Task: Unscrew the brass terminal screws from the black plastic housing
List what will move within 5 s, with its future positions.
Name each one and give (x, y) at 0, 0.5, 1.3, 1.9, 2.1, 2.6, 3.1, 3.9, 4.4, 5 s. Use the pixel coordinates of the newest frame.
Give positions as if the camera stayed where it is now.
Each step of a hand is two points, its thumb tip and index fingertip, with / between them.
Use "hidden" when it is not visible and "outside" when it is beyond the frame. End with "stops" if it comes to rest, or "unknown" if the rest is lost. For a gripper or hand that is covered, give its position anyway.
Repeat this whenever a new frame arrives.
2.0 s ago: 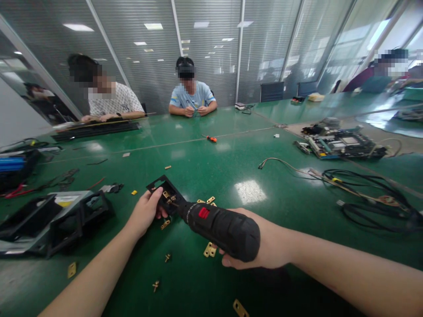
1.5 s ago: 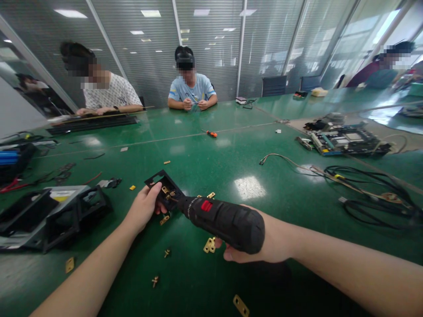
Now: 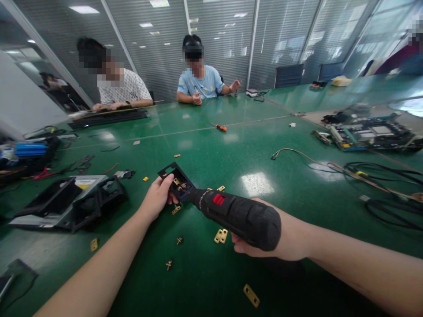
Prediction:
right hand: (235, 254)/(240, 249) (234, 260)/(237, 247) (236, 253)/(248, 245) (235, 254)/(236, 243) (236, 254)/(235, 243) (239, 254)/(243, 246) (237, 252)/(237, 247) (235, 250)/(237, 246) (236, 250)/(242, 245) (238, 249)/(248, 244)

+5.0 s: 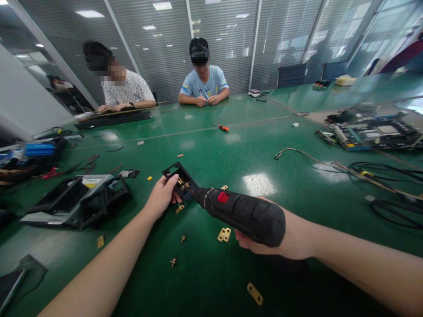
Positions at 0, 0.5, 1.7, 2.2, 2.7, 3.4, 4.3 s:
black cordless drill with red switch: (244, 213) (243, 215) (242, 216) (242, 219) (241, 221) (240, 221) (238, 220)
right hand: (242, 247)/(252, 242) (244, 251)/(246, 245) (245, 284)/(228, 243) unknown

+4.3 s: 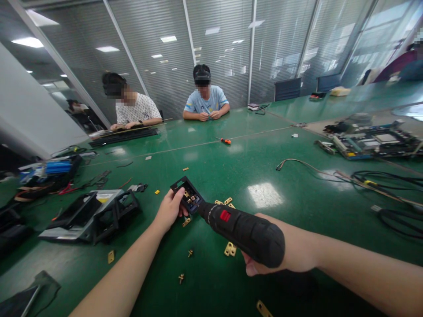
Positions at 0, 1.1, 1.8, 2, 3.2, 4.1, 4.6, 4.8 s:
black cordless drill with red switch: (244, 232) (245, 233) (249, 227) (250, 226) (251, 231) (249, 228) (249, 227) (248, 223)
right hand: (251, 288)/(255, 267) (246, 290)/(234, 269) (251, 286)/(238, 263) (251, 283)/(238, 261) (246, 291)/(234, 263) unknown

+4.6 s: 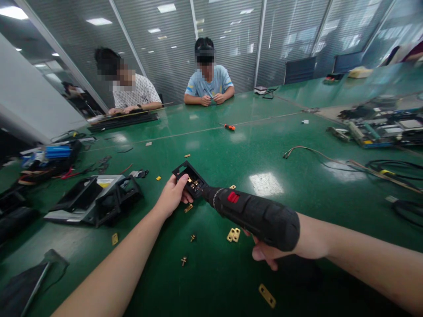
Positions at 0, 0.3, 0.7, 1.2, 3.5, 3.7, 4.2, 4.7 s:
right hand: (251, 270)/(232, 243) (252, 265)/(238, 242) (250, 270)/(226, 236) (250, 270)/(227, 236) unknown

